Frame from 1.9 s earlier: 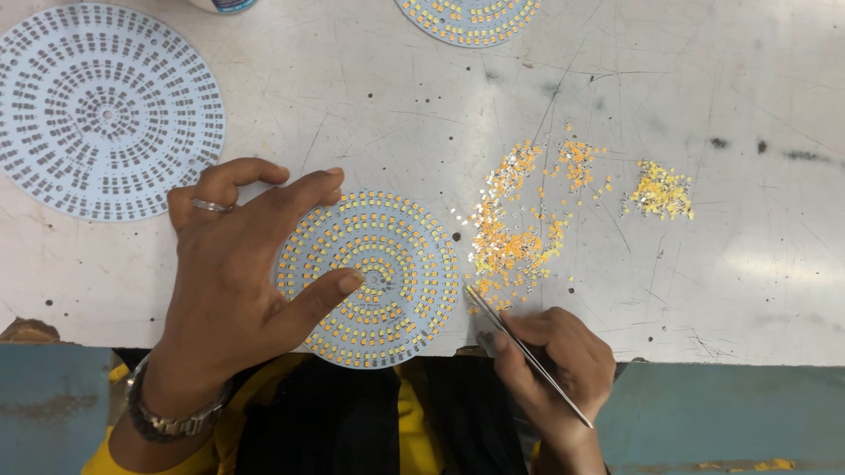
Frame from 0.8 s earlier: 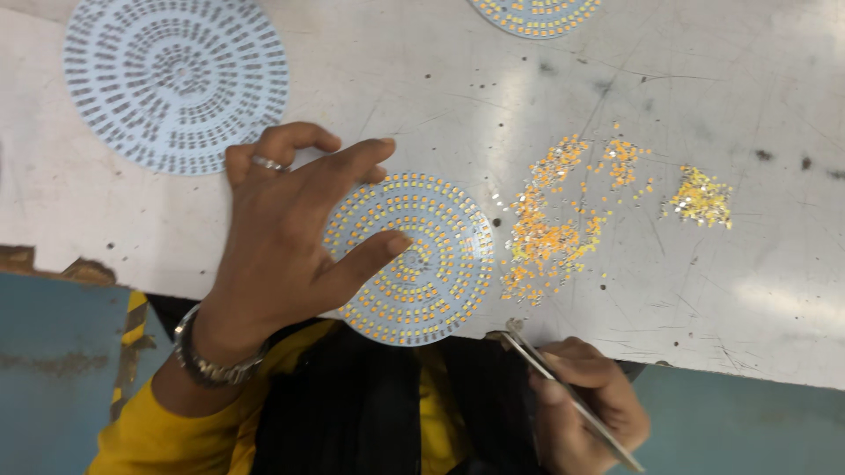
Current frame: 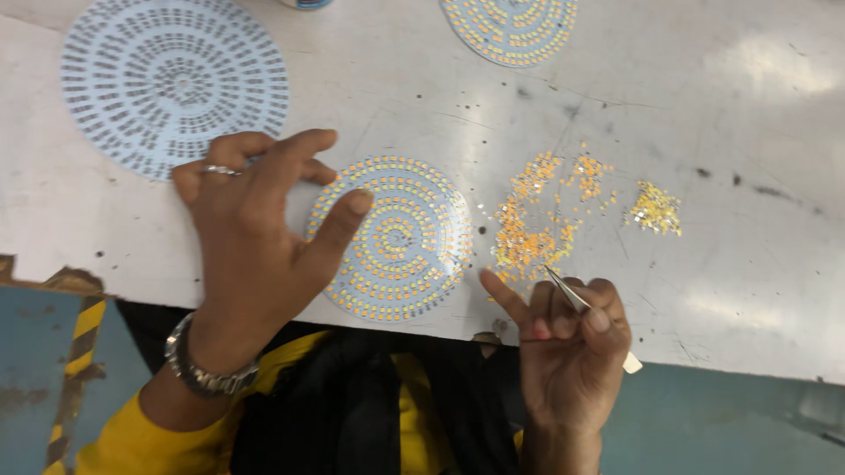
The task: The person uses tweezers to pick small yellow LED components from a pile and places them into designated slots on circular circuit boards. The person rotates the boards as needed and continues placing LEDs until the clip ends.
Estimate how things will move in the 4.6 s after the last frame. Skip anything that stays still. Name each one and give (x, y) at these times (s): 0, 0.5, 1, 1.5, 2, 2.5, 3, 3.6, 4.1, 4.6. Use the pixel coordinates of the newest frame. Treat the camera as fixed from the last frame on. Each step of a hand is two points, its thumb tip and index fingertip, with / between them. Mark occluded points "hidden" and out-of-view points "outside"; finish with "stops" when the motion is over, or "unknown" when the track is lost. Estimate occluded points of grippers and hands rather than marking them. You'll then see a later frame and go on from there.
metal tweezers: (590, 317) (539, 378) (538, 374) (513, 402) (486, 399) (524, 377) (516, 377) (518, 371) (518, 379) (496, 387)
round circuit board filled with yellow LEDs: (391, 237) (410, 253) stops
left hand: (372, 196)/(329, 135) (359, 208)/(316, 151) (373, 227)/(334, 155) (382, 221)/(347, 147) (389, 225)/(347, 156) (380, 223)/(343, 153) (379, 223)/(341, 154) (381, 223)/(343, 154) (382, 223)/(343, 157) (384, 226)/(349, 152)
right hand: (596, 316)/(579, 330) (513, 348)/(528, 348) (512, 341)/(529, 346) (488, 369)/(503, 368) (460, 371)/(474, 365) (499, 346)/(519, 346) (485, 354)/(505, 347) (490, 348)/(507, 338) (490, 349)/(504, 345) (467, 361)/(483, 354)

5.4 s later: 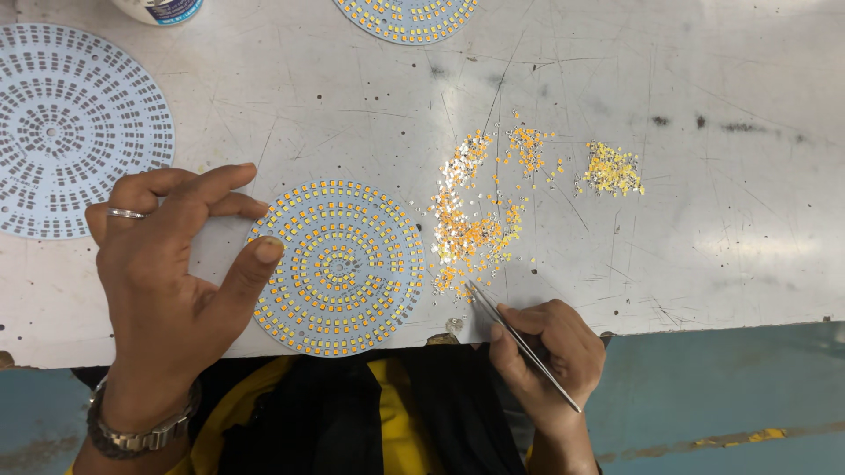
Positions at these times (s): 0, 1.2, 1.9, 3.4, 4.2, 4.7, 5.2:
metal tweezers: (524, 347) (478, 381) (455, 406) (507, 368) stops
left hand: (290, 239)/(245, 181) (309, 241)/(261, 165) (312, 241)/(262, 172) (292, 239)/(249, 175) stops
right hand: (494, 320)/(510, 315) (448, 356)/(462, 349) (429, 379)/(442, 369) (487, 334)/(502, 338) (473, 342)/(489, 340) stops

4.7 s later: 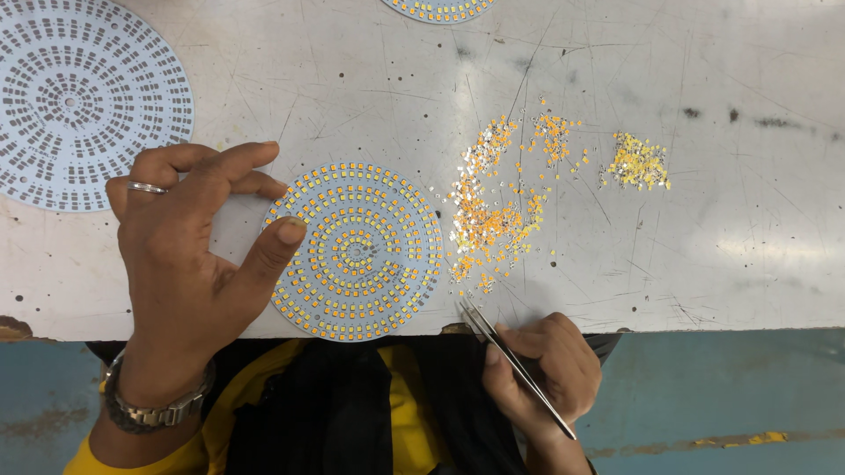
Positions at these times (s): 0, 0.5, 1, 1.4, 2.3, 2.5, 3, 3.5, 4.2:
metal tweezers: (518, 367) (514, 364) (518, 370) (518, 370) (498, 359) (495, 357) (550, 332) (535, 328) (532, 330)
left hand: (312, 223)/(266, 152) (313, 225)/(271, 154) (313, 226)/(271, 152) (315, 225)/(270, 154) (324, 225)/(275, 156) (325, 223)/(278, 146) (327, 234)/(279, 150) (333, 248)/(292, 153) (335, 248)/(295, 155)
right hand: (490, 334)/(509, 335) (487, 331)/(505, 334) (489, 334)/(506, 334) (487, 338)/(504, 337) (463, 337)/(479, 327) (460, 337)/(476, 324) (523, 302)/(536, 300) (503, 302)/(522, 297) (502, 309)/(518, 296)

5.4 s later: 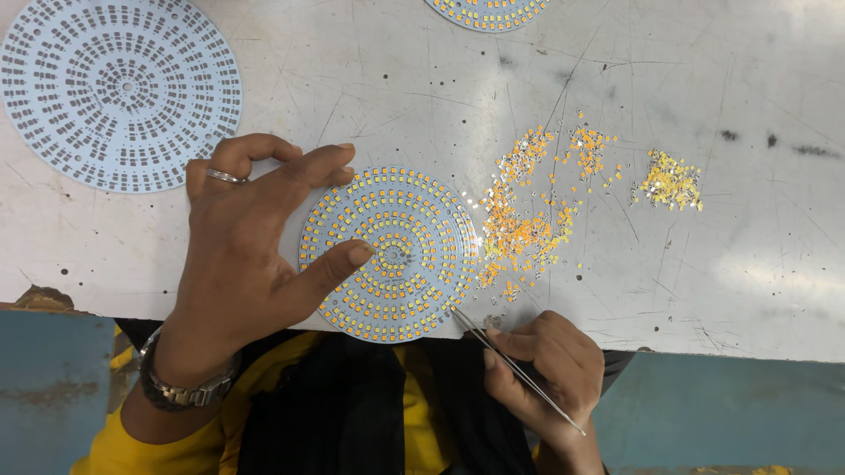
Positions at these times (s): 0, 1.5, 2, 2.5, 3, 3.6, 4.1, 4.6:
metal tweezers: (519, 371) (520, 386) (502, 382) (549, 361) (545, 361) (488, 395) (496, 391) (569, 330)
left hand: (376, 250)/(342, 149) (370, 246)/(339, 151) (376, 245)/(343, 149) (362, 246)/(332, 154) (365, 249)/(330, 153) (371, 245)/(338, 150) (376, 244)/(346, 147) (278, 180)/(275, 130)
right hand: (486, 345)/(500, 337) (489, 357)/(505, 354) (475, 353)/(490, 349) (522, 328)/(539, 327) (517, 330)/(537, 330) (463, 367)/(479, 361) (470, 365)/(487, 358) (572, 317)/(555, 335)

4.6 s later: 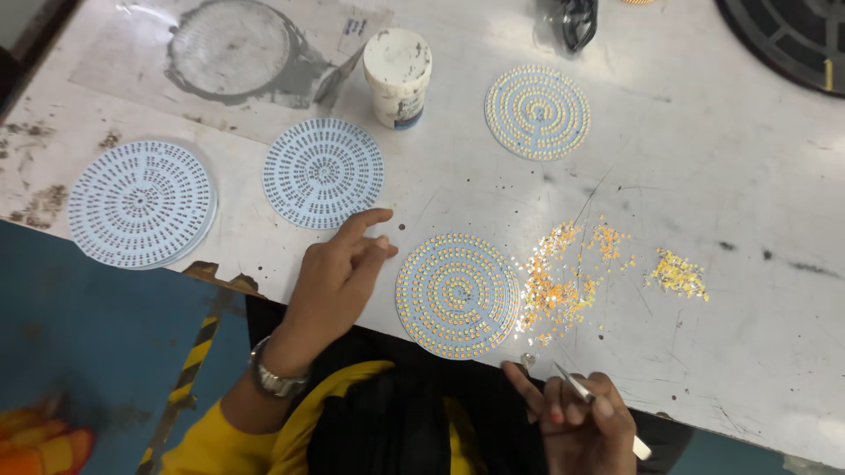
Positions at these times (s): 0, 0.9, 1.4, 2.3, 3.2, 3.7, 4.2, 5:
metal tweezers: (601, 409) (583, 379) (588, 384) (649, 382) (713, 372) (720, 374) (735, 362) (689, 410)
round circuit board filled with yellow LEDs: (457, 296) (458, 298) (455, 299) (455, 281) (650, 118) (671, 111) stops
round circuit board with empty gray pads: (323, 173) (323, 173) (323, 173) (323, 173) (323, 173) (323, 173) (323, 173) (418, 223)
left hand: (385, 242)/(388, 211) (368, 225)/(393, 224) (393, 255)/(418, 257) (391, 247)/(414, 233) (603, 75)/(615, 67) (609, 59)/(596, 68) (253, 124)/(241, 107) (381, 139)/(384, 127)
right hand: (603, 396)/(588, 412) (588, 364)/(574, 383) (588, 370)/(575, 386) (656, 367)/(637, 377) (696, 355)/(701, 355) (710, 356)/(700, 356) (732, 356)/(718, 367) (681, 400)/(663, 394)

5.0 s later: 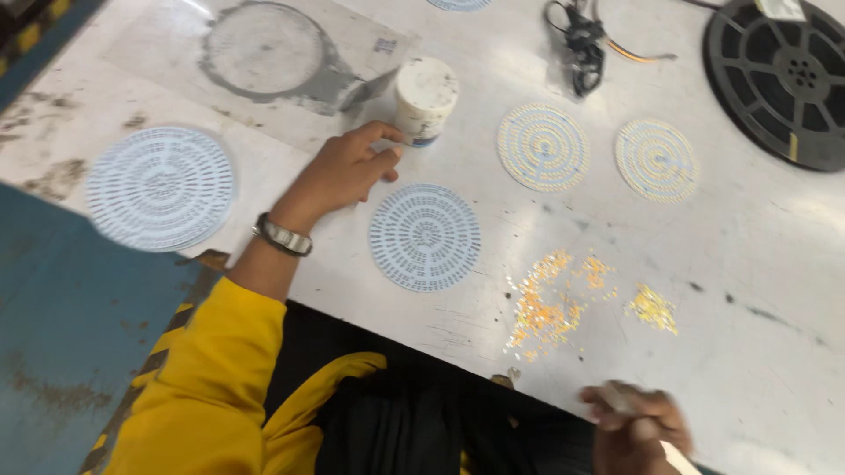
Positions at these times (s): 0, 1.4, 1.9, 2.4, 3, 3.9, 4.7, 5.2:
metal tweezers: (650, 433) (665, 448) (531, 335) (610, 412) (713, 342) (667, 384) (604, 441) (603, 375)
round circuit board with empty gray pads: (424, 236) (420, 255) (423, 263) (433, 283) (443, 294) (452, 296) (451, 292) (452, 276)
pile of orange-yellow LEDs: (545, 307) (553, 314) (562, 298) (583, 292) (584, 291) (576, 303) (578, 296) (578, 296)
left hand: (394, 152)/(397, 140) (383, 176)/(393, 166) (380, 181)/(391, 175) (405, 193)/(412, 191) (444, 194)/(448, 201) (478, 234)/(494, 227) (474, 224)/(485, 218) (460, 189)/(461, 190)
right hand: (644, 423)/(628, 416) (664, 445)/(647, 412) (520, 330)/(500, 310) (594, 407)/(560, 406) (712, 330)/(692, 320) (683, 404)/(673, 354) (613, 438)/(585, 410) (616, 382)/(596, 358)

